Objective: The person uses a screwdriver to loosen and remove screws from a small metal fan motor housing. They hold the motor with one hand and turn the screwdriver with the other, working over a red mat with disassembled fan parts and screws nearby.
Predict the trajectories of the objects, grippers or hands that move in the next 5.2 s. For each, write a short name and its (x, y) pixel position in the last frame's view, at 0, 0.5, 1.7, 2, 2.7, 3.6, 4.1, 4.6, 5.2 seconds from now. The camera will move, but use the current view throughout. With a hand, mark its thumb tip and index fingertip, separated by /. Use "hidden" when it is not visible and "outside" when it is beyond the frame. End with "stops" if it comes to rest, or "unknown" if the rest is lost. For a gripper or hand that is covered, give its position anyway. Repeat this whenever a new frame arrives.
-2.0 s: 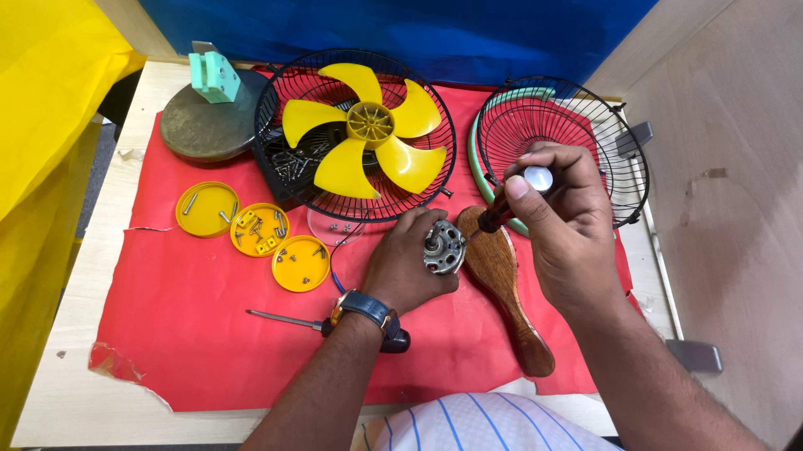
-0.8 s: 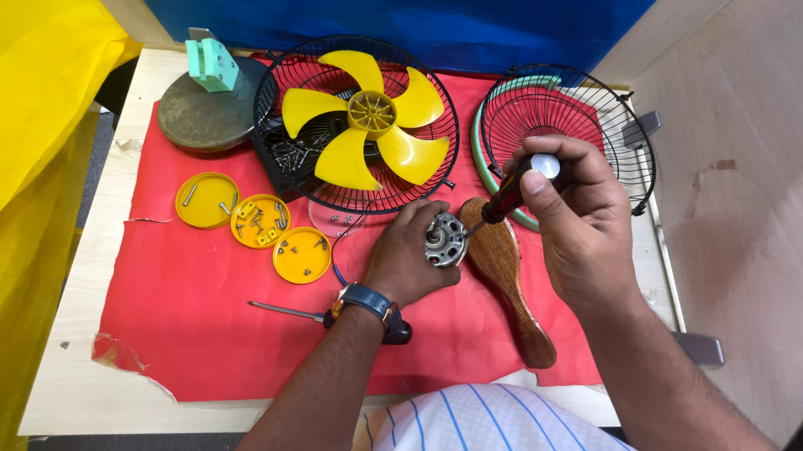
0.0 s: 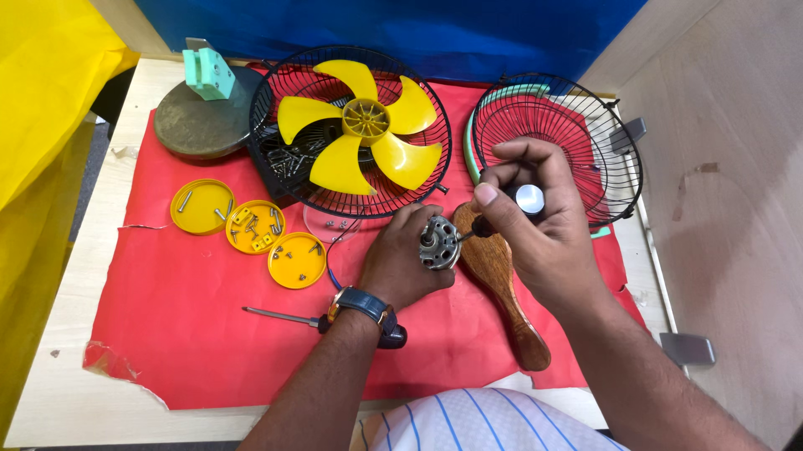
dark red screwdriver with silver cap: (497, 218) (509, 207) (494, 207) (492, 204) (498, 208) (498, 206) (495, 213) (482, 206) (487, 200)
right hand: (486, 195)/(499, 159) (520, 190)/(541, 167) (514, 186)/(517, 159) (511, 177)/(531, 153) (510, 177)/(506, 141) (514, 176)/(534, 163) (508, 172)/(514, 158) (502, 188)/(495, 170) (506, 182)/(503, 160)

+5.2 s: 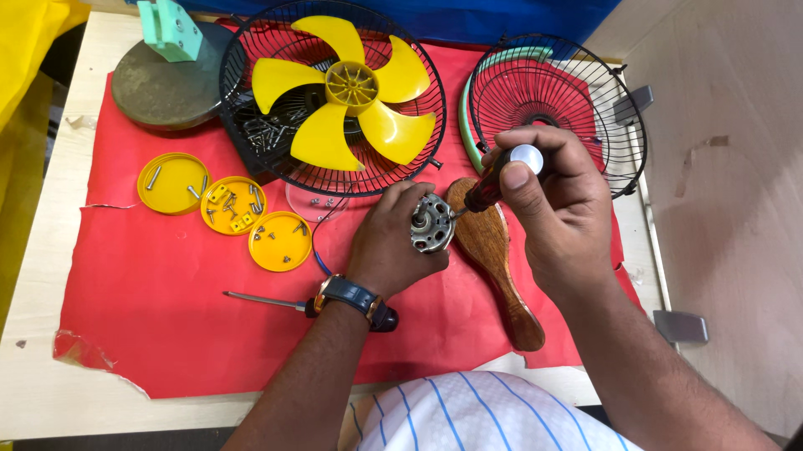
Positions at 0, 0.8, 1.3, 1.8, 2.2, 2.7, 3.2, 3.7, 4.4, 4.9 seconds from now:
dark red screwdriver with silver cap: (489, 188) (487, 185) (487, 189) (486, 189) (489, 189) (493, 185) (503, 169) (504, 170) (505, 176) (502, 164)
right hand: (512, 169)/(508, 142) (509, 169)/(506, 142) (504, 175)/(502, 148) (506, 177)/(501, 147) (509, 176)/(505, 148) (516, 172)/(513, 144) (547, 146)/(536, 126) (529, 149)/(531, 128) (526, 142)/(556, 128) (552, 139)/(545, 123)

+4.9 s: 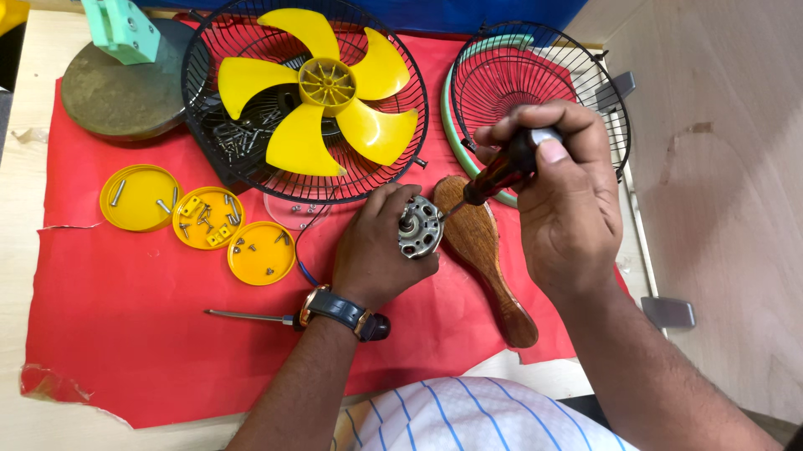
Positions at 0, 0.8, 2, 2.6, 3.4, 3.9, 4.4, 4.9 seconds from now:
dark red screwdriver with silver cap: (494, 175) (496, 185) (493, 188) (494, 187) (493, 183) (488, 183) (490, 189) (486, 191)
right hand: (546, 151)/(538, 132) (510, 158)/(517, 138) (514, 155)/(549, 141) (527, 152)/(540, 133) (540, 145)/(542, 136) (503, 150)/(520, 143) (509, 152)/(543, 131) (525, 150)/(523, 135)

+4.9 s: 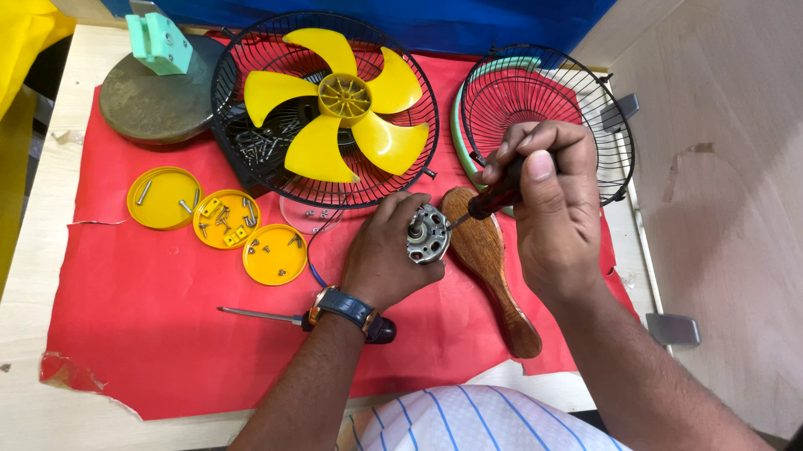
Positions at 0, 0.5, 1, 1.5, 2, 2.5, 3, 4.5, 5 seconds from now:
dark red screwdriver with silver cap: (494, 195) (487, 194) (493, 198) (494, 193) (489, 198) (485, 198) (493, 190) (481, 191) (478, 199)
right hand: (531, 157)/(530, 144) (496, 174)/(509, 144) (503, 166)/(536, 145) (514, 160)/(525, 144) (499, 173)/(521, 160) (495, 180)/(529, 147) (528, 168)/(533, 139) (499, 169)/(512, 132) (492, 173)/(513, 156)

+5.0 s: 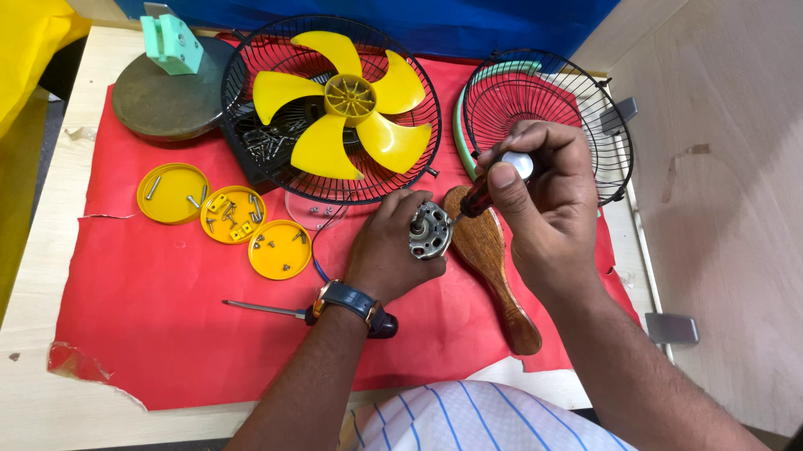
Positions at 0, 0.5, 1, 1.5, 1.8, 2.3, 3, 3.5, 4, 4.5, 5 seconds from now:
dark red screwdriver with silver cap: (483, 192) (496, 189) (497, 183) (504, 190) (503, 192) (500, 194) (493, 188) (493, 198) (498, 201) (491, 192) (476, 189)
right hand: (497, 166)/(516, 150) (513, 156)/(545, 139) (536, 151)/(533, 126) (528, 155)/(538, 143) (523, 156)/(533, 143) (507, 155)/(536, 129) (517, 163)/(526, 133) (507, 172)/(529, 151) (517, 157)/(550, 147) (533, 155)/(527, 131) (508, 160)/(496, 139)

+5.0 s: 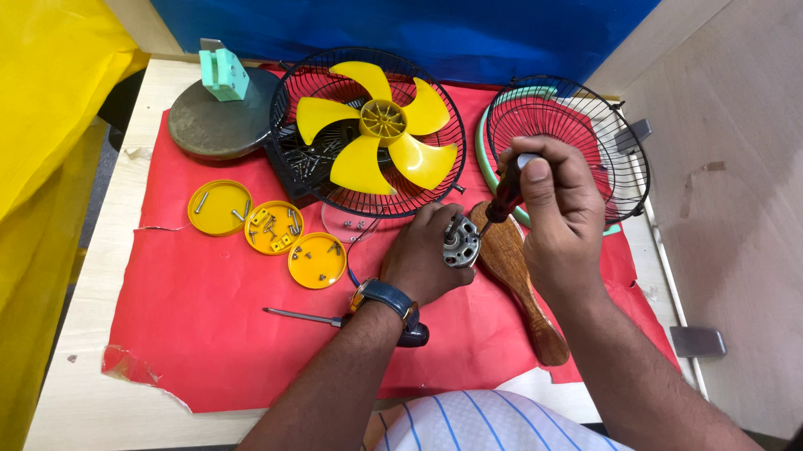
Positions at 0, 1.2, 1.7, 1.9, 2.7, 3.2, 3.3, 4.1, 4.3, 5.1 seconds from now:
dark red screwdriver with silver cap: (506, 197) (515, 203) (520, 197) (530, 202) (552, 209) (550, 212) (552, 211) (554, 214) (553, 208) (548, 211)
right hand: (534, 169)/(522, 153) (525, 162)/(555, 152) (564, 159)/(544, 153) (540, 157)/(559, 162) (571, 164)/(595, 164) (574, 169)/(588, 158) (577, 171)/(597, 166) (576, 182)/(595, 176) (583, 172)/(582, 162) (580, 179)/(575, 161)

